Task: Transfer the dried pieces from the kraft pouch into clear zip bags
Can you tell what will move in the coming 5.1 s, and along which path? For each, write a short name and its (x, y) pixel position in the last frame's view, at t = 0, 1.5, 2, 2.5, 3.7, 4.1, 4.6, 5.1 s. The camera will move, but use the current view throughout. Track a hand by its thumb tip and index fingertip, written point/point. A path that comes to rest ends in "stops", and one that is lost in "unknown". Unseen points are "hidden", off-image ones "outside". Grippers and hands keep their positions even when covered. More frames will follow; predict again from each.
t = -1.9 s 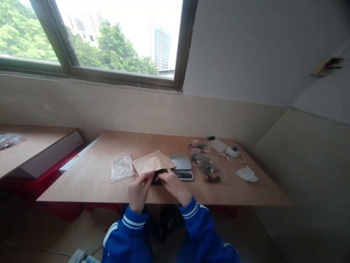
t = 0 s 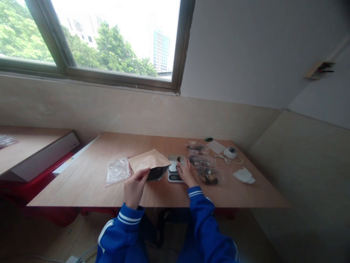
left hand: (148, 172)/(150, 169) (151, 181)/(153, 178) (150, 183)/(151, 180) (146, 177)/(148, 173) (148, 166)/(149, 164) (146, 168)/(146, 166) (147, 171)/(148, 170) (147, 172)/(148, 171)
right hand: (178, 167)/(177, 162) (145, 170)/(144, 171) unknown

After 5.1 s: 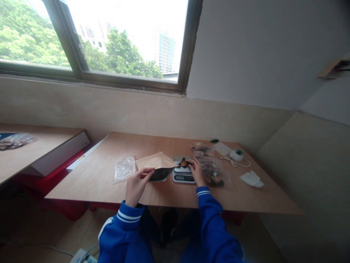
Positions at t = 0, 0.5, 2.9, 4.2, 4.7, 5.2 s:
left hand: (154, 171)/(155, 169) (154, 171)/(155, 170) (155, 177)/(159, 175) (146, 172)/(147, 171) stops
right hand: (190, 164)/(189, 160) (193, 165)/(191, 161) (155, 175)/(152, 173) (181, 168)/(177, 166) (190, 170)/(186, 164) (191, 171)/(187, 166)

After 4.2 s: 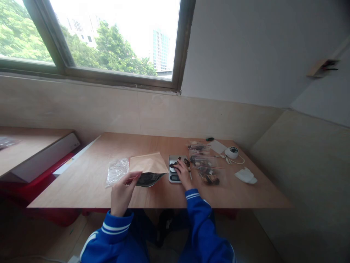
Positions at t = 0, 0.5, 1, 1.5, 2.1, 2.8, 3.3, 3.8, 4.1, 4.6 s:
left hand: (139, 175)/(141, 174) (142, 176)/(144, 174) (142, 176)/(143, 176) (145, 177)/(145, 176) (148, 187)/(150, 192) (149, 186)/(150, 189) (146, 179)/(144, 183) (144, 176)/(141, 182) (142, 179)/(139, 184) (142, 179)/(139, 184)
right hand: (176, 168)/(173, 166) (186, 170)/(182, 164) (186, 171)/(182, 166) (191, 181)/(186, 177) (140, 179)/(139, 182) (141, 175)/(138, 170) (154, 183)/(147, 183) (182, 169)/(181, 163) (179, 156)/(176, 153) (175, 158)/(172, 154)

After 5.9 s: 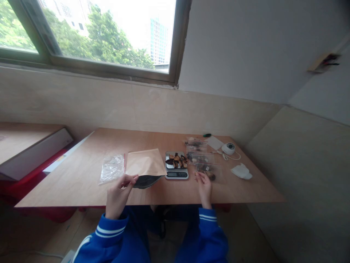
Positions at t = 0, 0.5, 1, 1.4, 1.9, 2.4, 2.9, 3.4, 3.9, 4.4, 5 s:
left hand: (136, 179)/(134, 184) (139, 179)/(137, 183) (139, 179)/(137, 183) (139, 180)/(137, 184) (138, 178)/(136, 183) (146, 178)/(143, 182) (141, 184)/(142, 188) (143, 188)/(142, 196) (141, 185)/(141, 190) (140, 183)/(141, 187) (130, 177)/(131, 175)
right hand: (197, 174)/(196, 173) (196, 175)/(196, 175) (189, 175)/(189, 175) (186, 160)/(186, 160) (181, 152)/(180, 153) (182, 172)/(177, 172) (150, 188)/(143, 184) (141, 178)/(135, 172) (146, 183)/(142, 184) (149, 186)/(146, 183) (160, 203)/(154, 204)

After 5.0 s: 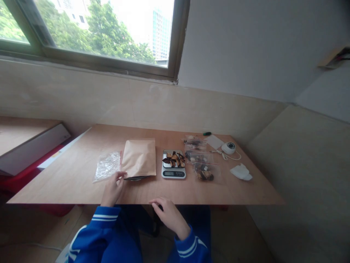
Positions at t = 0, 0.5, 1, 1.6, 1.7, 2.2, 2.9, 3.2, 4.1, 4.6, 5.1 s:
clear zip bag: (108, 167) (108, 163) (86, 170) (145, 171) (148, 171) (156, 178) (151, 169) (145, 169) (153, 168) (151, 170) (151, 175)
left hand: (125, 176)/(126, 174) (116, 168)/(115, 169) (100, 166)/(98, 168) (150, 184)/(152, 181) (152, 185)/(154, 182) (156, 188)/(157, 178) (145, 179)/(147, 177) (142, 178)/(141, 179) (152, 176)/(150, 180) (151, 178)/(149, 183) (147, 177)/(145, 182)
right hand: (153, 204)/(147, 204) (162, 203)/(156, 205) (154, 199)/(147, 198) (154, 179)/(152, 178) (156, 180)/(155, 178) (160, 186)/(157, 187) (175, 170)/(176, 161) (177, 163)/(177, 154) (175, 157)/(175, 152) (155, 165)/(151, 161) (167, 165)/(172, 151)

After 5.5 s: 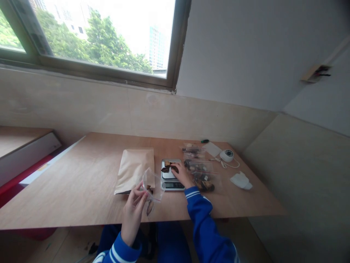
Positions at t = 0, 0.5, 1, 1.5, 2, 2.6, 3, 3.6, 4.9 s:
clear zip bag: (151, 189) (151, 188) (152, 191) (150, 193) (147, 193) (153, 198) (161, 201) (166, 201) (166, 202)
bunch of dried brown pieces: (171, 167) (167, 169) (155, 191) (152, 194) (148, 195) (152, 210) (160, 213) (164, 210) (166, 212)
left hand: (147, 192)/(144, 198) (150, 191)/(147, 196) (149, 192)/(148, 197) (147, 193)/(145, 198) (142, 192)/(139, 196) (148, 201)/(149, 197) (149, 191)/(151, 188) (155, 189)/(156, 192) (154, 190)/(154, 190)
right hand: (173, 170)/(170, 166) (168, 172)/(164, 167) (167, 168)/(162, 166) (168, 170)/(164, 167) (156, 179)/(154, 168) (159, 198)/(163, 182) (176, 193)/(167, 190) (179, 190)/(176, 190) (185, 191)/(182, 189)

